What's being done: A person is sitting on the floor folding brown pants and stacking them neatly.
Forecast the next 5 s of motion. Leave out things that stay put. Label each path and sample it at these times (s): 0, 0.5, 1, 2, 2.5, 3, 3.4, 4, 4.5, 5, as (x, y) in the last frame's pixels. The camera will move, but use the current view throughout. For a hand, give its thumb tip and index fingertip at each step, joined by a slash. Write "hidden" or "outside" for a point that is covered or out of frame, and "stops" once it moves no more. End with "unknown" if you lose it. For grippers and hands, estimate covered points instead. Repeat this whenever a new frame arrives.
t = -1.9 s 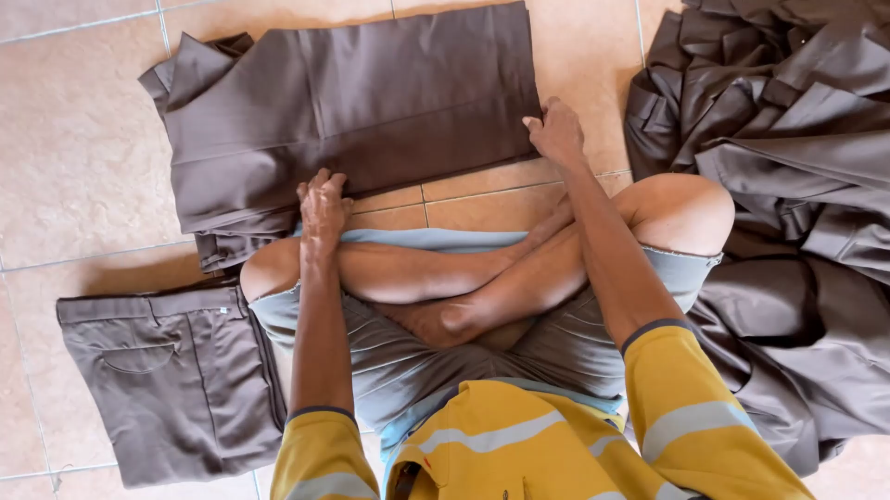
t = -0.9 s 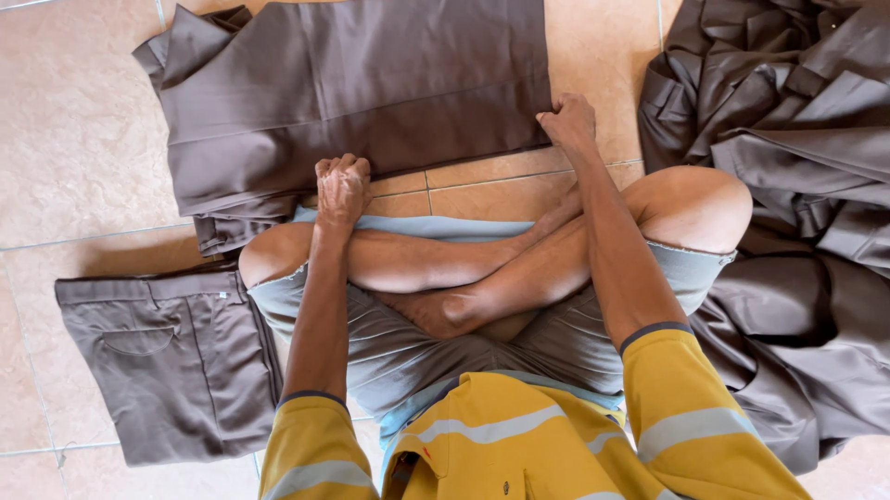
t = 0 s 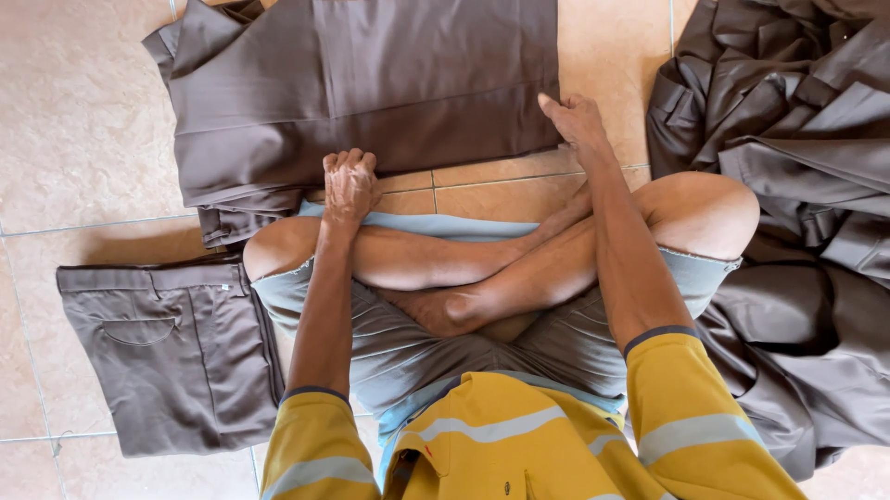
brown pants: (362, 90) (362, 97) (366, 99) (382, 99) (401, 95) (359, 102) (354, 105) (336, 111) (389, 103) (393, 100)
left hand: (370, 179)/(370, 173) (368, 185)/(368, 179) (380, 178)/(371, 159) (398, 185)/(392, 163) (404, 178)/(403, 162) (406, 150)/(400, 146) (411, 155)/(387, 140) (352, 177)/(342, 168) (395, 173)/(375, 155) (450, 124)/(447, 124)
right hand: (542, 106)/(551, 114) (547, 123)/(559, 122) (556, 111)/(568, 113) (610, 81)/(614, 80) (592, 109)/(600, 87) (452, 115)/(439, 87) (519, 101)/(539, 98) (497, 110)/(507, 107) (503, 138)/(518, 108) (499, 135)/(513, 108)

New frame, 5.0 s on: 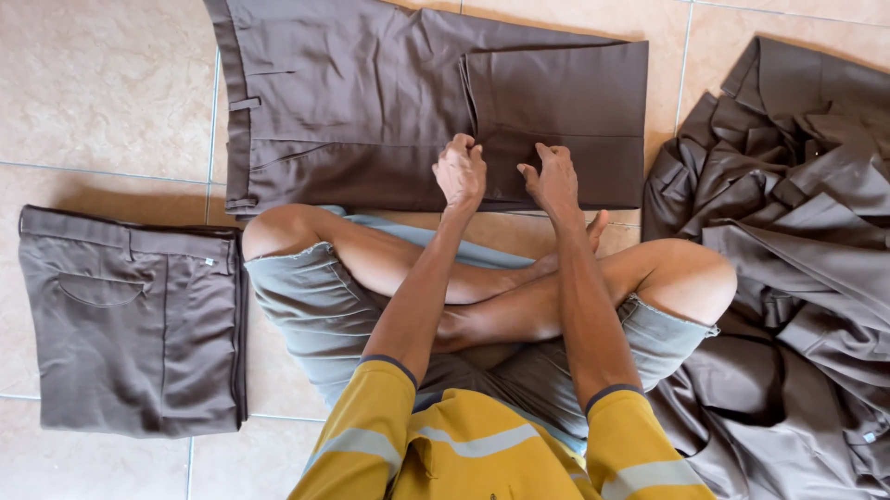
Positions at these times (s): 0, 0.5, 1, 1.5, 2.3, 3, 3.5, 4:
brown pants: (428, 114) (403, 111) (398, 118) (420, 124) (405, 96) (485, 99) (469, 113) (469, 100)
left hand: (477, 148)/(474, 147) (420, 150)/(415, 148) (417, 147)/(412, 151) (440, 173)/(439, 165) (471, 195)/(449, 179) (391, 119)/(375, 124) (364, 142)/(345, 134) (409, 142)/(386, 112)
right hand: (521, 168)/(538, 146) (589, 144)/(612, 149) (588, 147)/(606, 148) (627, 136)/(635, 137) (468, 130)/(485, 107) (586, 143)/(582, 154) (554, 147)/(571, 150) (421, 135)/(432, 96)

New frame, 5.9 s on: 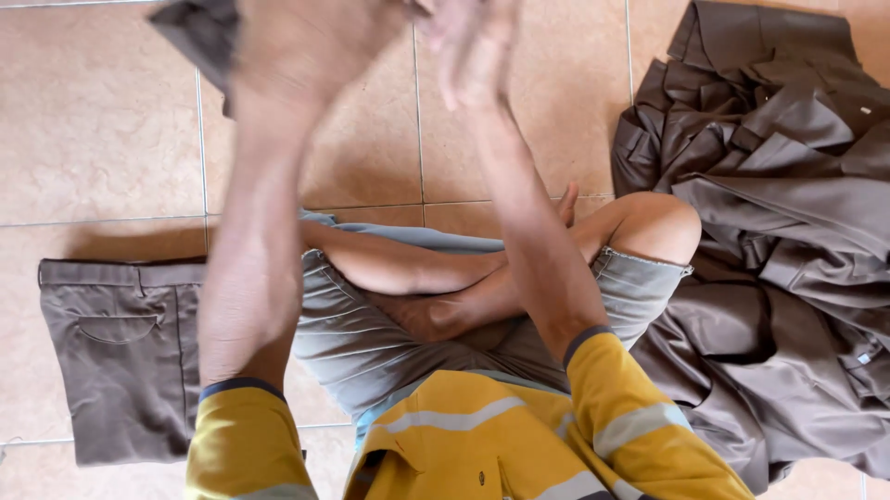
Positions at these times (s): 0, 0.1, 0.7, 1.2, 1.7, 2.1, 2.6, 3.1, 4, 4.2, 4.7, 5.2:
brown pants: (216, 35) (300, 62) (450, 120) (461, 118) (469, 109) (445, 105) (448, 103) (448, 103) (430, 114) (426, 108) stops
left hand: (346, 31)/(358, 22) (424, 47)/(437, 37) (430, 196)/(426, 181) (431, 211)/(420, 208) (356, 123)/(331, 110) (397, 205)/(388, 198) (372, 83)/(348, 59) (368, 110)/(332, 88) (400, 169)/(338, 143) (402, 168)/(336, 142) (385, 144)/(326, 125) (394, 150)/(335, 134)

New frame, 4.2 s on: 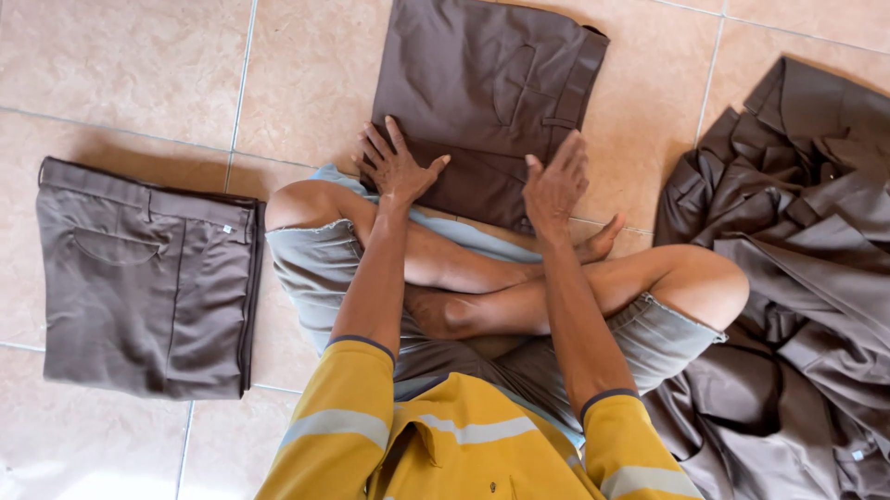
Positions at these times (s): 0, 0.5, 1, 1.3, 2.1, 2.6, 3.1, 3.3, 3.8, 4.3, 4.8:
left hand: (448, 163)/(388, 119) (437, 133)/(382, 99) (444, 142)/(388, 111) (417, 129)/(388, 110) (488, 162)/(476, 121) (401, 120)/(378, 105) (400, 117)/(383, 122) (407, 116)/(381, 119) (450, 133)/(408, 94) (451, 142)/(416, 100) (442, 134)/(394, 102)
right hand: (534, 159)/(573, 141) (500, 164)/(533, 134) (525, 164)/(563, 143) (554, 165)/(578, 164) (524, 165)/(557, 139) (554, 161)/(586, 158) (559, 153)/(582, 164) (560, 152)/(583, 164) (526, 154)/(571, 129) (541, 155)/(571, 134) (548, 150)/(585, 157)

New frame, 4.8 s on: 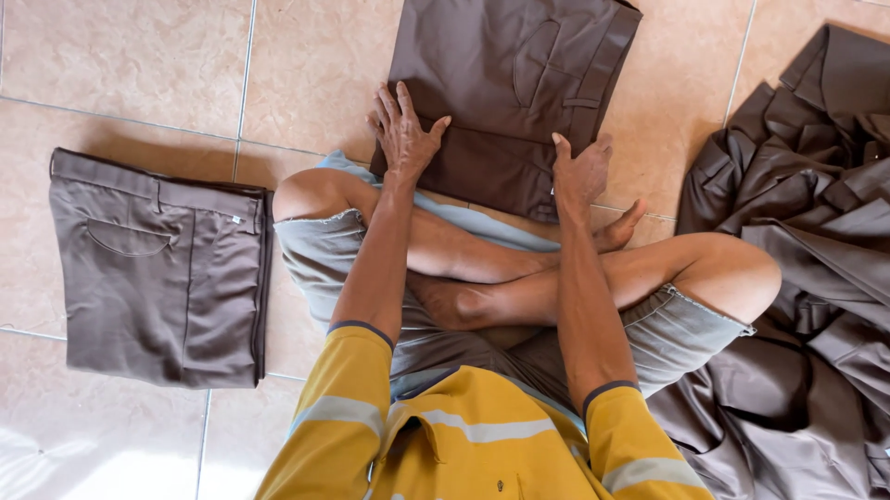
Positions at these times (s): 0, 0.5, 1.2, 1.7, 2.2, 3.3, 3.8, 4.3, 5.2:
brown pants: (503, 100) (503, 99) (501, 102) (503, 96) (502, 97) (410, 105) (66, 226) (137, 291) (147, 278)
left hand: (449, 115)/(398, 82) (455, 114)/(405, 78) (419, 93)/(375, 89) (418, 103)/(394, 104) (418, 104)/(394, 107) (295, 93)/(279, 118) outside (137, 381)/(160, 379) (195, 356)/(153, 365)
right hand: (560, 130)/(599, 137) (566, 131)/(595, 144) (569, 131)/(595, 145) (574, 132)/(601, 140) (569, 132)/(597, 143) (502, 69)/(515, 68) (114, 117)/(122, 93) (192, 206)/(186, 175) (212, 217)/(183, 187)

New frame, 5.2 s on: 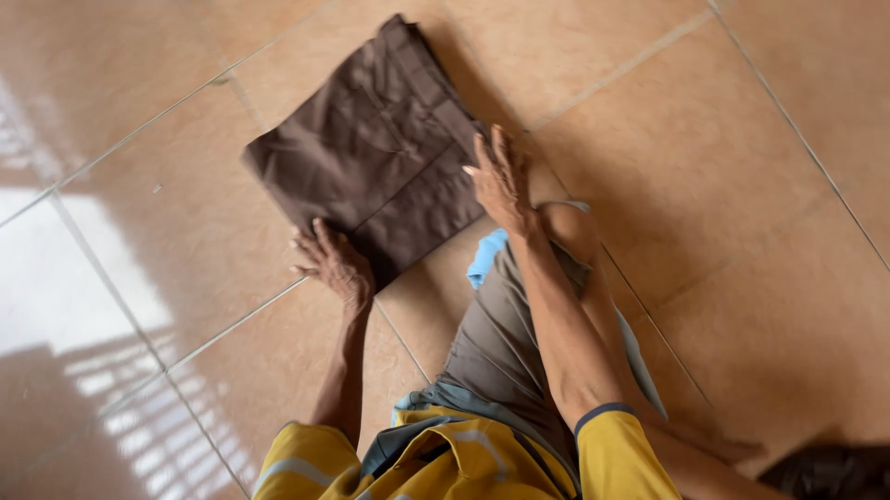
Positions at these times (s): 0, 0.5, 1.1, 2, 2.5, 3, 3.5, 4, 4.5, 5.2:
brown pants: hidden hidden outside outside outside outside (782, 398) (760, 323) (696, 292) (729, 334)
left hand: (343, 238)/(317, 218) (542, 187)/(514, 145) outside outside outside outside (859, 404)/(878, 387) (806, 306)/(828, 283) (652, 276)/(652, 270) outside
right hand: (470, 169)/(477, 135) (674, 237)/(731, 222) outside outside outside outside outside outside (693, 371)/(739, 351) (657, 379)/(636, 372)

